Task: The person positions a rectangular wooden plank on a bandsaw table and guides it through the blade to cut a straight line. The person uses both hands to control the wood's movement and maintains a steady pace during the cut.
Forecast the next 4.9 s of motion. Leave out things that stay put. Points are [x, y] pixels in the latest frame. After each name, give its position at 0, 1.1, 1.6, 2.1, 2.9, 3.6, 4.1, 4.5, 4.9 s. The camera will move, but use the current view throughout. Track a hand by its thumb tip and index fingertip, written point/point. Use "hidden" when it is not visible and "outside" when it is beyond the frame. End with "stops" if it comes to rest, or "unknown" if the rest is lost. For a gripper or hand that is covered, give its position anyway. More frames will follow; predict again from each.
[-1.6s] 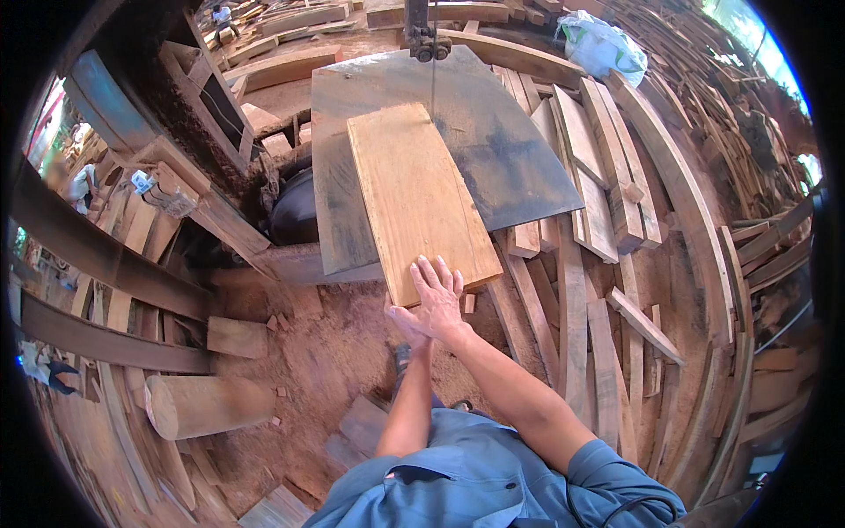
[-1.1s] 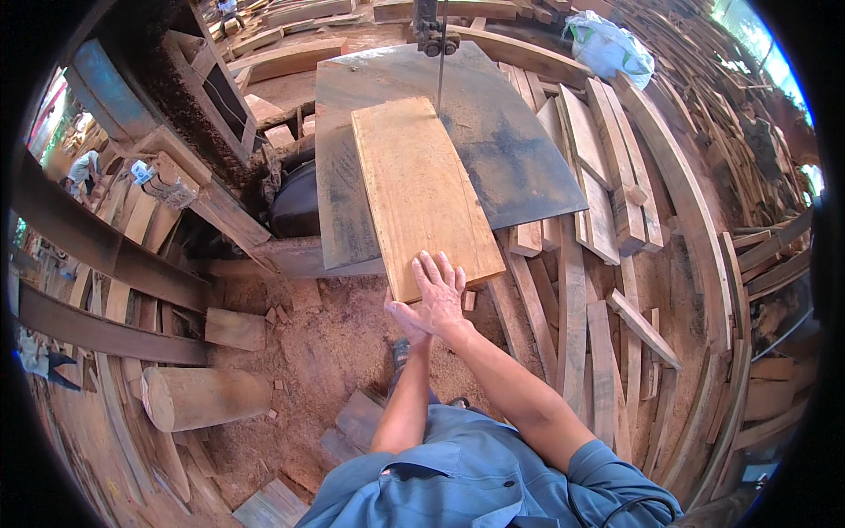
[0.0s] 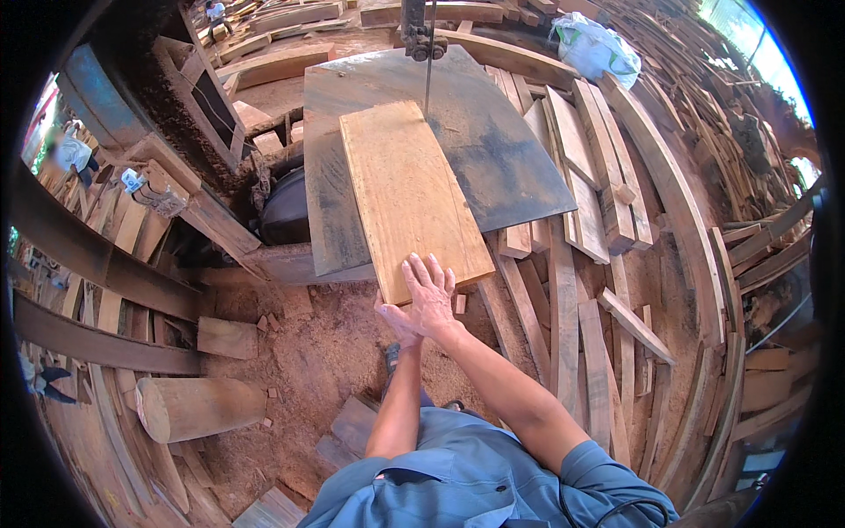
left hand: [413, 294]/[384, 288] [397, 295]/[383, 284] [397, 294]/[384, 283] [387, 294]/[385, 278] [386, 298]/[380, 283] [406, 291]/[381, 281] [398, 289]/[380, 277] [412, 288]/[379, 278] [412, 288]/[382, 276]

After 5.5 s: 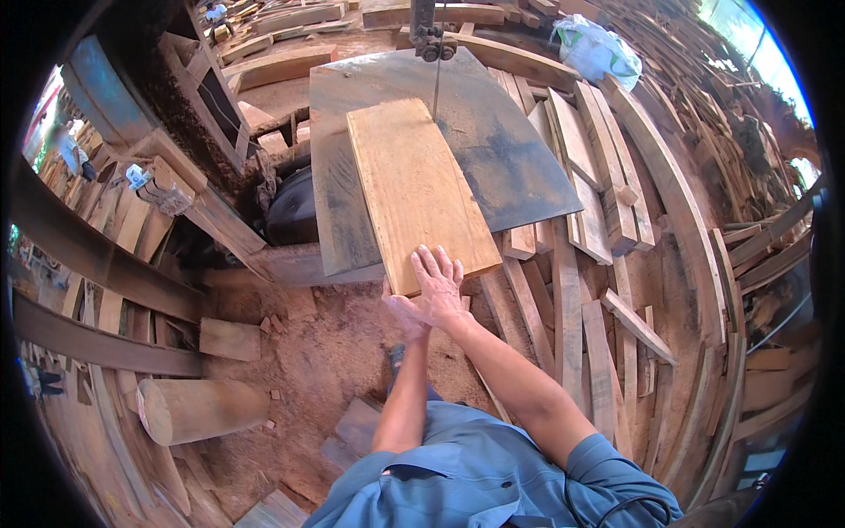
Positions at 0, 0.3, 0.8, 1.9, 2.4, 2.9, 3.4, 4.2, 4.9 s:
left hand: [419, 285]/[389, 276] [420, 284]/[389, 276] [405, 283]/[391, 271] [415, 282]/[387, 273] [410, 281]/[387, 272] [412, 279]/[387, 271] [416, 279]/[388, 270] [413, 277]/[386, 269] [394, 276]/[388, 265]

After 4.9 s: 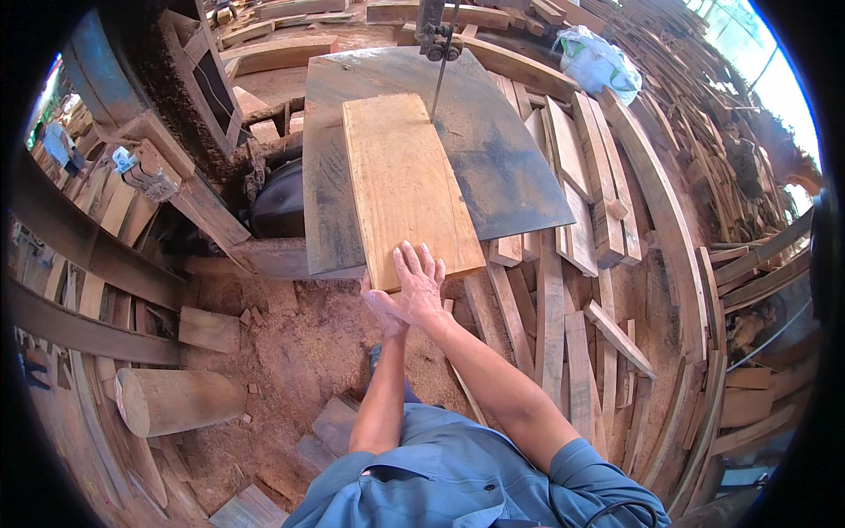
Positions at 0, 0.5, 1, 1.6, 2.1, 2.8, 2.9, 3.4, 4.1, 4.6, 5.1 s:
left hand: [380, 278]/[375, 266] [391, 278]/[371, 268] [376, 279]/[379, 263] [368, 312]/[351, 266] [364, 292]/[356, 240] [357, 289]/[360, 245] [357, 285]/[360, 245] unknown

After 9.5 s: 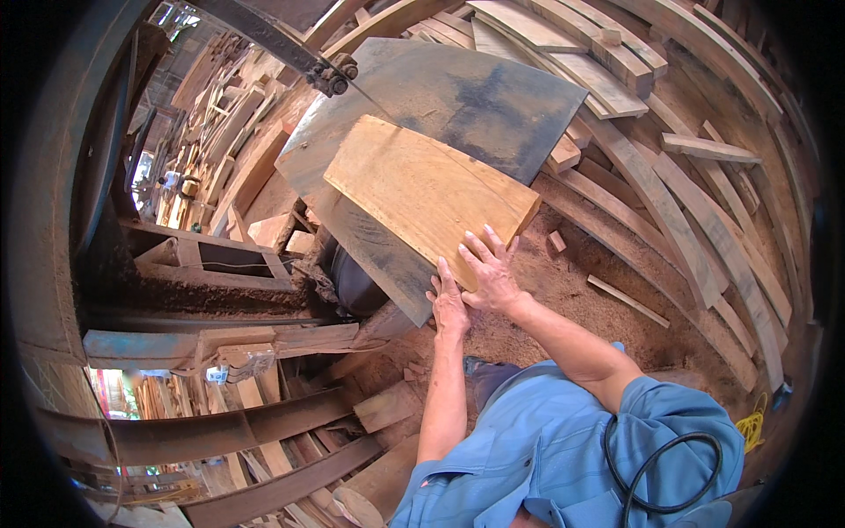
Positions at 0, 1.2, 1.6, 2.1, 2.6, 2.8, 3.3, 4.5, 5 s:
left hand: [475, 301]/[436, 260] [475, 301]/[433, 258] [474, 300]/[434, 258] [488, 286]/[435, 254] [493, 286]/[439, 253] [493, 287]/[441, 253] [495, 288]/[442, 253] [490, 292]/[439, 258] [488, 287]/[435, 252]

